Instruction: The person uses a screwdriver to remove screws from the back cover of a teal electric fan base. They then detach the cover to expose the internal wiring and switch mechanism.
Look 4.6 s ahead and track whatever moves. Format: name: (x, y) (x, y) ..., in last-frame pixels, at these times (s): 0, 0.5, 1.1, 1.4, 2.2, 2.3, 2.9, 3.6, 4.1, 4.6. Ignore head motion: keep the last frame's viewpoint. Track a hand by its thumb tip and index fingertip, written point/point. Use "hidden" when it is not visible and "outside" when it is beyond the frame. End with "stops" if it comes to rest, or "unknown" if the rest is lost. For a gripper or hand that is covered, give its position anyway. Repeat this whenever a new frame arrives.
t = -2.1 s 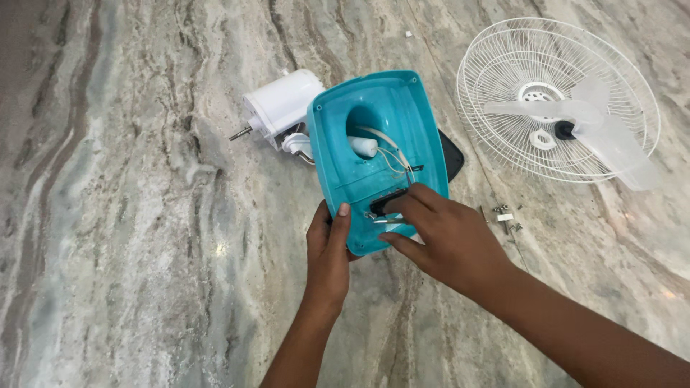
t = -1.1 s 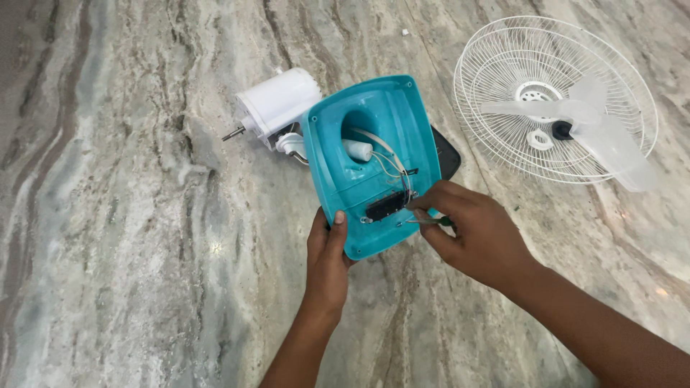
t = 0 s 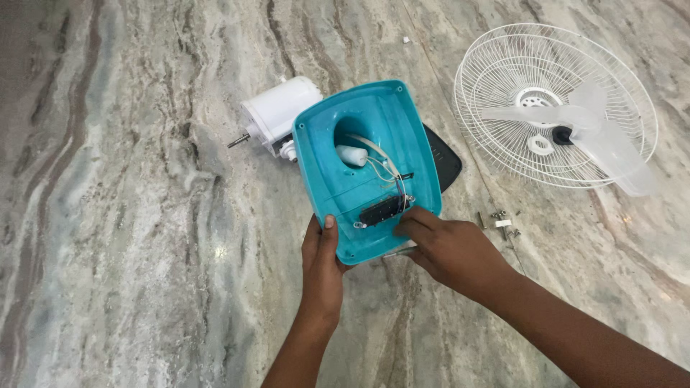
teal fan base: (368, 169) (370, 173) (337, 168) (332, 162) (325, 169) (328, 170) (344, 170) (359, 171) stops
green screwdriver: (401, 252) (396, 253) (528, 238) (555, 248) (503, 182) (482, 185) (446, 213) (423, 208) (430, 211) (412, 209)
left hand: (328, 215)/(337, 200) (332, 217)/(344, 203) (293, 219)/(305, 204) (297, 219)/(307, 208) (346, 228)/(329, 212) (350, 226)/(329, 211) (361, 226)/(335, 210) (367, 227)/(342, 211) stops
right hand: (411, 261)/(401, 234) (407, 256)/(401, 241) (502, 242)/(505, 235) (537, 256)/(538, 248) (508, 200)/(499, 173) (486, 200)/(485, 176) (440, 221)/(435, 208) (434, 216)/(427, 205) (418, 241)/(408, 206) (441, 239)/(420, 217)

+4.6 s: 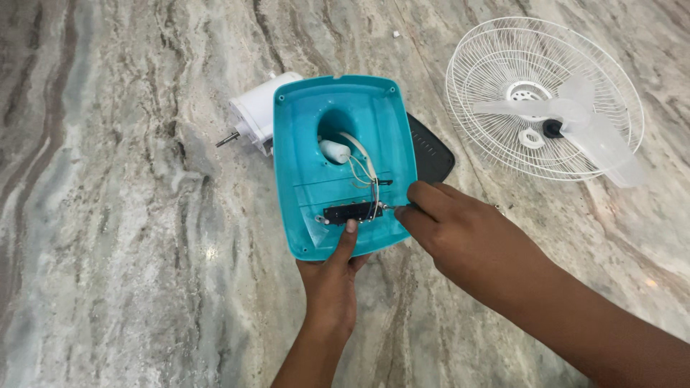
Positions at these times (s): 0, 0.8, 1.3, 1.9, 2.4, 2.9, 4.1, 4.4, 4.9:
right hand: (431, 237)/(409, 215) (430, 228)/(424, 206) (415, 219)/(427, 212) (428, 228)/(413, 209) (432, 232)/(418, 213) (407, 228)/(409, 204) (424, 235)/(415, 219) (428, 235)/(405, 210) (432, 235)/(406, 213)

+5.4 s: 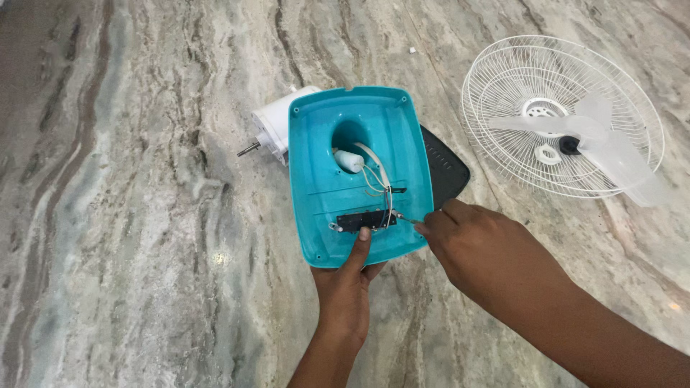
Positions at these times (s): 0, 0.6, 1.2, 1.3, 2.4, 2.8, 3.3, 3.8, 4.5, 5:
teal fan base: (360, 177) (361, 177) (359, 177) (359, 177) (367, 183) (369, 189) (362, 178) (361, 180) (377, 194) (365, 196)
green screwdriver: (413, 221) (418, 216) (399, 226) (397, 230) (570, 255) (569, 249) (373, 234) (365, 228) (452, 114) (420, 168)
black push-button switch assembly: (365, 220) (365, 220) (365, 220) (365, 220) (365, 220) (365, 220) (364, 220) (366, 216) (406, 107) (358, 160)
small metal screw: (399, 216) (397, 214) (397, 215) (398, 216) (551, 255) stops
left hand: (366, 232)/(345, 214) (370, 234)/(350, 214) (370, 236)/(348, 217) (369, 236)/(348, 216) (368, 241)/(348, 220) (368, 246)/(351, 226) (364, 250)/(351, 223) (359, 241)/(349, 221) (362, 248)/(349, 232) (358, 251)/(345, 237)
right hand: (429, 244)/(435, 233) (417, 237)/(418, 215) (411, 233)/(405, 219) (412, 233)/(404, 219) (550, 262)/(552, 259) (546, 249)/(550, 247) (373, 249)/(372, 215) (378, 240)/(372, 212) (410, 124)/(412, 109) (376, 185)/(370, 146)

